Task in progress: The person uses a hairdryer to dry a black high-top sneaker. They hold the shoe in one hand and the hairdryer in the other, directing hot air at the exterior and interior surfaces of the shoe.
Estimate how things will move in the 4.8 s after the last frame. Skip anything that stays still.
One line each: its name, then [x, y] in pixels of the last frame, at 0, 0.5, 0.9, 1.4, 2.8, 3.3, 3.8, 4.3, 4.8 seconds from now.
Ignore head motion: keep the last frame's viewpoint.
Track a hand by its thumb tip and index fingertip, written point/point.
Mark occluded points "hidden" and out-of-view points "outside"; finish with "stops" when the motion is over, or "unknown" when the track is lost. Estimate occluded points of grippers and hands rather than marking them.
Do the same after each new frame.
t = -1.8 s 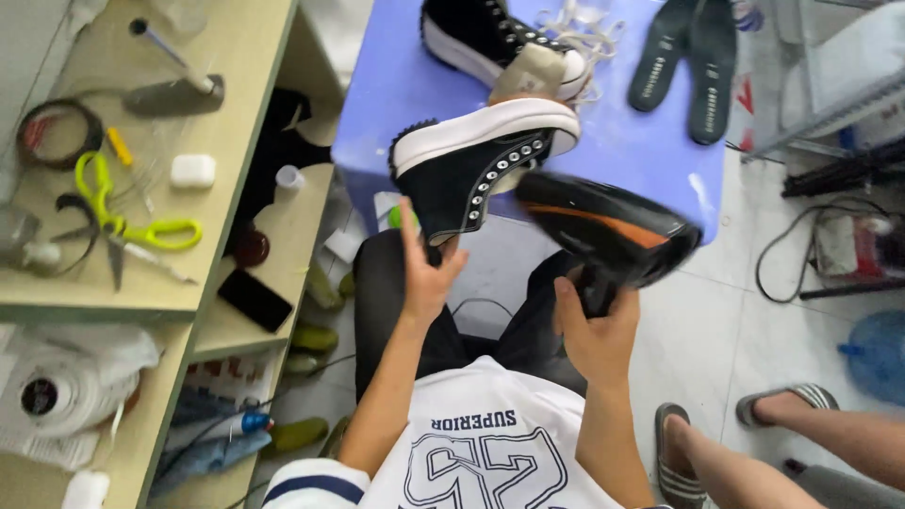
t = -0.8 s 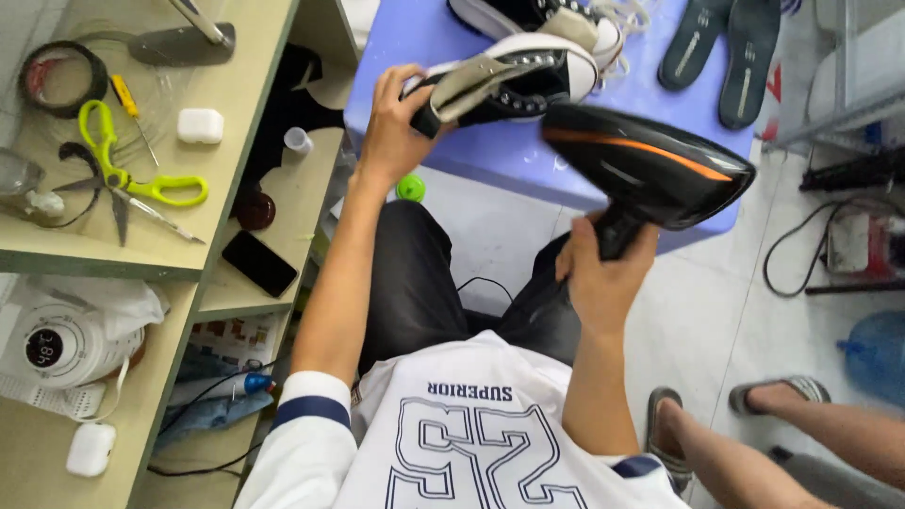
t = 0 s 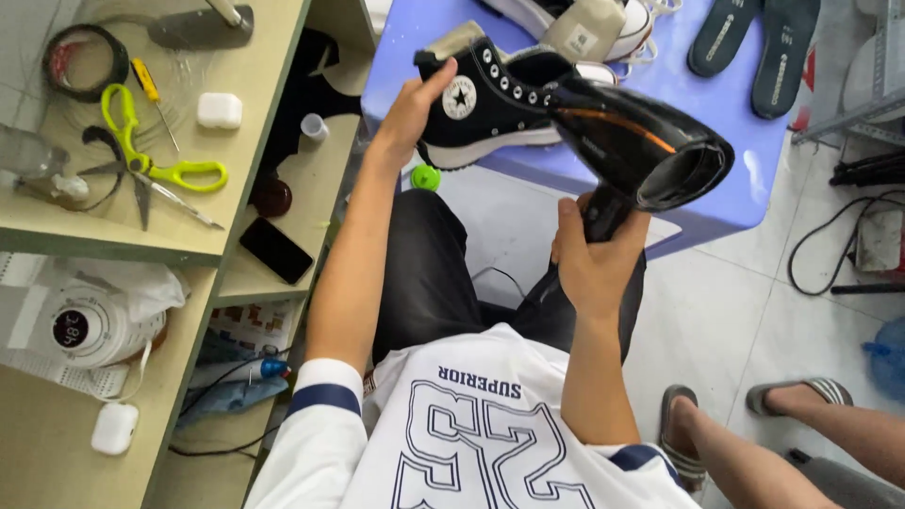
black hairdryer with orange stripe: [633, 147] [683, 144] [722, 149] [726, 140] [693, 99] [699, 114] [704, 137] [713, 152] [713, 152]
black high-top sneaker: [495, 102] [510, 116] [543, 112] [533, 108] [531, 121] [515, 129] [516, 128] [534, 115] [523, 118]
left hand: [457, 65]/[458, 63] [461, 98]/[439, 56] [538, 78]/[496, 72] [491, 99]/[503, 98] [532, 92]/[497, 113] [512, 90]/[499, 100] [514, 108]/[498, 110] [552, 126]/[512, 100] [573, 134]/[520, 114]
right hand: [568, 202]/[599, 193] [617, 193]/[640, 197] [653, 202]/[678, 195] [657, 192]/[677, 183] [636, 164]/[659, 168] [642, 173]/[658, 171] [640, 190]/[660, 184] [658, 200]/[668, 197] [656, 198]/[669, 195]

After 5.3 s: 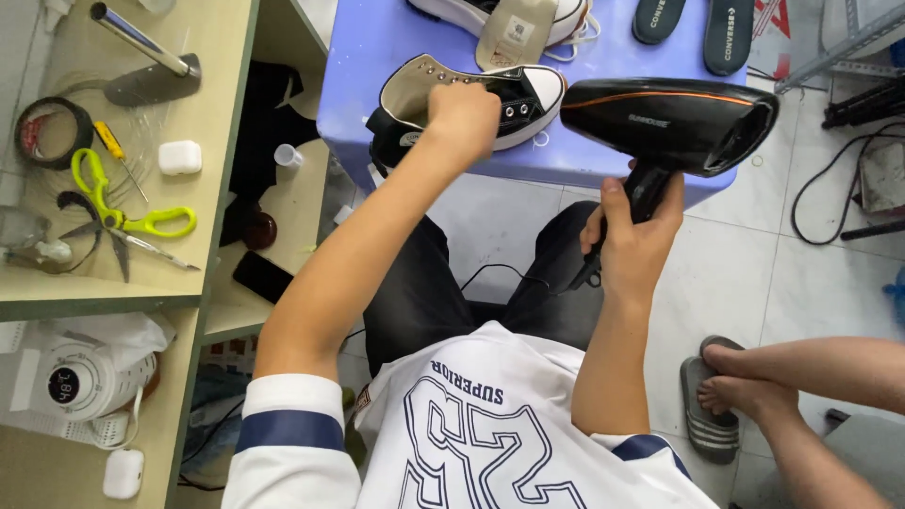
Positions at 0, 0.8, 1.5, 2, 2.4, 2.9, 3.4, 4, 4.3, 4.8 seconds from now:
black hairdryer with orange stripe: [667, 127] [580, 138] [573, 147] [809, 193] [819, 212] [786, 200] [687, 159] [596, 137] [616, 138] [697, 144]
black high-top sneaker: [498, 113] [453, 116] [434, 108] [334, 78] stops
black high-top sneaker: [502, 17] [502, 17] [502, 17] [502, 17] [502, 17] outside [494, 64] [492, 76] [492, 73] [497, 70]
left hand: [478, 132]/[483, 127] [425, 147]/[400, 104] [338, 93]/[354, 104] [317, 104]/[305, 97] unknown
right hand: [612, 177]/[630, 177] [550, 198]/[558, 178] [531, 210]/[547, 194] [719, 214]/[768, 213] [727, 230]/[758, 230] [702, 225]/[721, 231] [625, 208]/[639, 201] [548, 186]/[562, 182] [562, 188]/[577, 187] [629, 192]/[649, 184]

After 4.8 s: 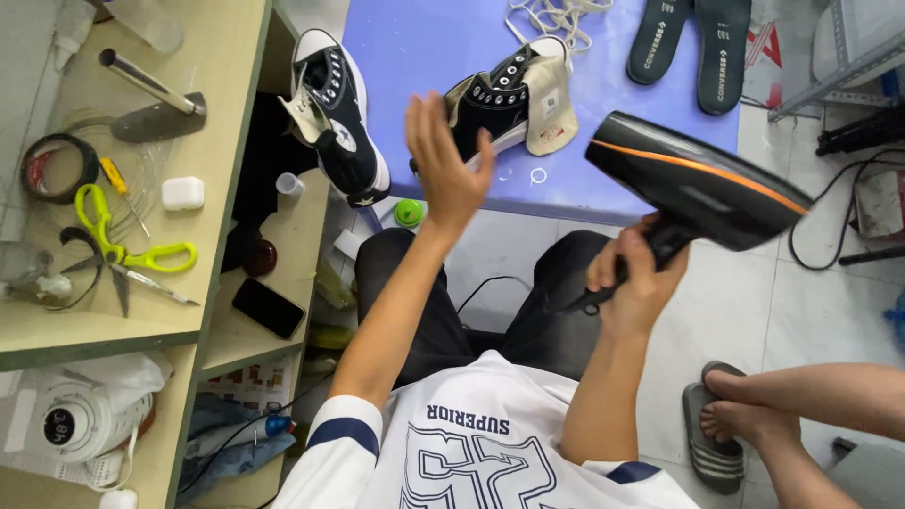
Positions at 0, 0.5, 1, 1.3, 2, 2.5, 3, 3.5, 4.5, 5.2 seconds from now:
black hairdryer with orange stripe: [693, 187] [748, 211] [752, 219] [730, 213] [712, 204] [691, 161] [688, 141] [686, 134] [678, 151] [678, 149]
black high-top sneaker: [495, 110] [478, 122] [515, 135] [500, 177] [491, 143] [486, 142] [483, 142] [503, 146] [521, 140] [508, 137]
left hand: [485, 132]/[445, 102] [550, 133]/[571, 83] [539, 50]/[537, 58] [541, 105]/[533, 122] [525, 119]/[520, 101] [528, 120]/[514, 115] [515, 118]/[530, 107] [525, 64]/[515, 80] [510, 117]/[494, 152] [488, 94]/[483, 97]
right hand: [627, 232]/[647, 224] [670, 252]/[691, 243] [672, 261]/[690, 249] [647, 253]/[668, 246] [638, 242]/[654, 236] [632, 210]/[645, 204] [638, 200]/[652, 190] [629, 188]/[640, 182] [628, 205]/[640, 195] [622, 205]/[632, 196]

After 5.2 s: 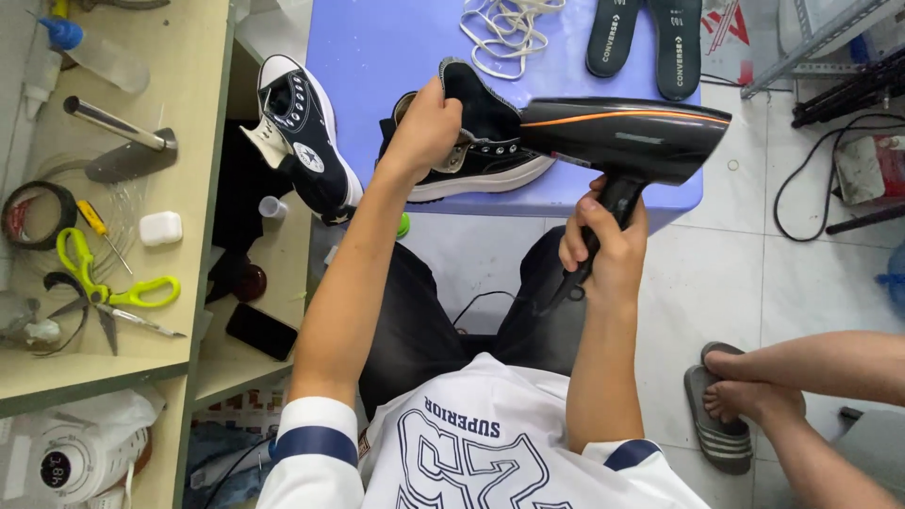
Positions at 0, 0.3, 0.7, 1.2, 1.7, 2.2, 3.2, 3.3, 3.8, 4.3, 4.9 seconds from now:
black hairdryer with orange stripe: [629, 141] [641, 148] [620, 148] [610, 136] [597, 131] [590, 140] [587, 122] [585, 126] [597, 111] [591, 104] [567, 165]
black high-top sneaker: [470, 144] [468, 150] [465, 151] [463, 152] [460, 150] [461, 156] [462, 153] [460, 155] [462, 149] [460, 154] [433, 151]
left hand: [445, 105]/[440, 108] [478, 99]/[453, 112] [453, 108]/[480, 82] [428, 66]/[473, 66] [433, 81]/[476, 78] [440, 106]/[476, 82] [438, 141]/[444, 128] [439, 138]/[445, 122] [417, 139]/[428, 109] [423, 161]/[433, 112] [540, 495]/[584, 465]
right hand: [583, 200]/[592, 191] [579, 207]/[595, 200] [570, 206]/[583, 197] [565, 198]/[581, 190] [560, 198]/[571, 189] [545, 205]/[558, 194] [556, 193]/[567, 180] [554, 193]/[564, 180] [554, 180]/[567, 169] [554, 174]/[567, 162] [537, 233]/[548, 219]

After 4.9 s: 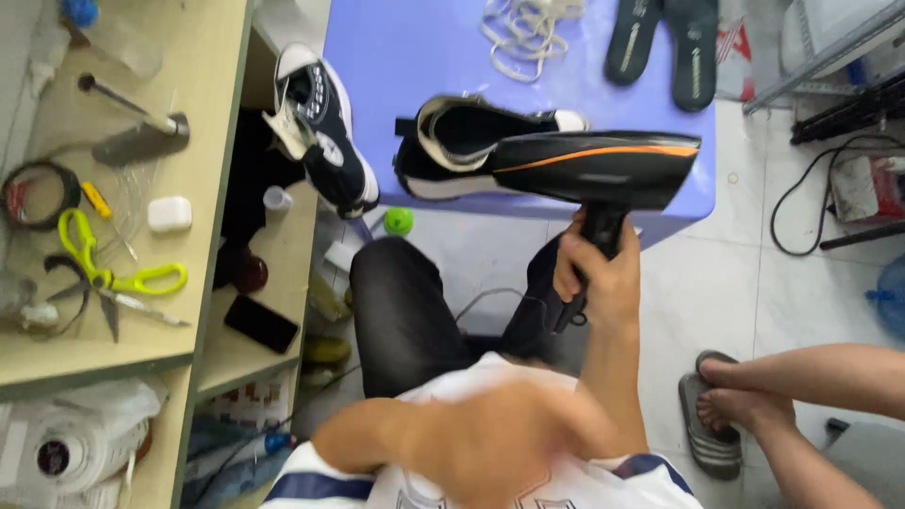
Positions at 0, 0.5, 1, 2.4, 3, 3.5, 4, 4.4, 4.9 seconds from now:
black hairdryer with orange stripe: [601, 171] [616, 181] [586, 186] [593, 181] [629, 185] [606, 192] [592, 193] [609, 190] [606, 188]
black high-top sneaker: [467, 148] [467, 148] [467, 148] [482, 152] [490, 151] [489, 154] stops
right hand: [566, 237]/[577, 224] [565, 237]/[580, 226] [548, 241]/[559, 231] [537, 237]/[555, 229] [580, 238]/[594, 228] [554, 241]/[568, 232] [550, 242]/[561, 234] [554, 239]/[569, 234] [557, 244]/[571, 234]

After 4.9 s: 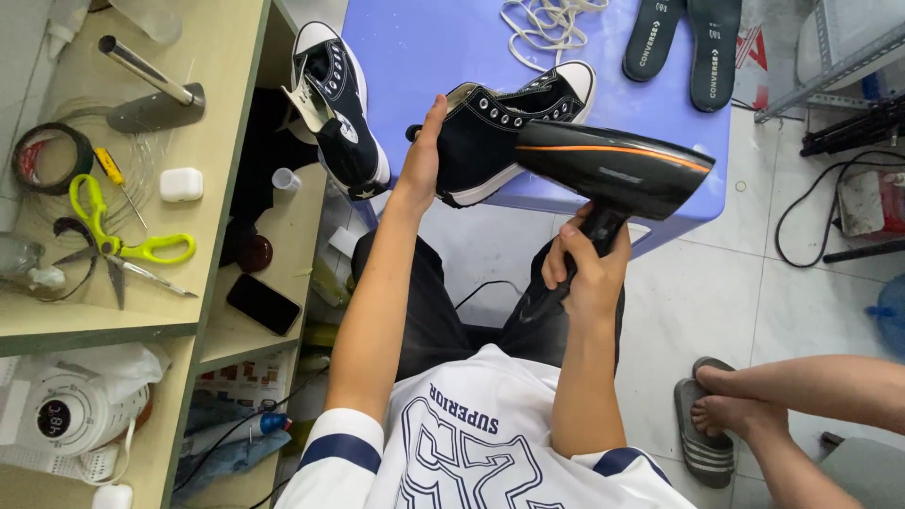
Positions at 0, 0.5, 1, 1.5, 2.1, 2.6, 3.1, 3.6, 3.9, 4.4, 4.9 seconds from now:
black hairdryer with orange stripe: [615, 171] [576, 180] [595, 179] [627, 176] [592, 176] [606, 178] [586, 179] [588, 182] [583, 186] [601, 184] [599, 149]
left hand: [441, 97]/[444, 99] [435, 126]/[457, 118] [435, 126]/[457, 141] [437, 230]/[431, 208] [467, 278]/[443, 303] [462, 274]/[444, 300] stops
right hand: [564, 226]/[578, 217] [532, 240]/[547, 224] [545, 234]/[558, 222] [574, 226]/[588, 218] [552, 228]/[564, 216] [562, 231]/[573, 212] [544, 233]/[555, 221] [543, 240]/[554, 226] [547, 240]/[557, 227] [552, 235]/[560, 224] [543, 206]/[555, 203]

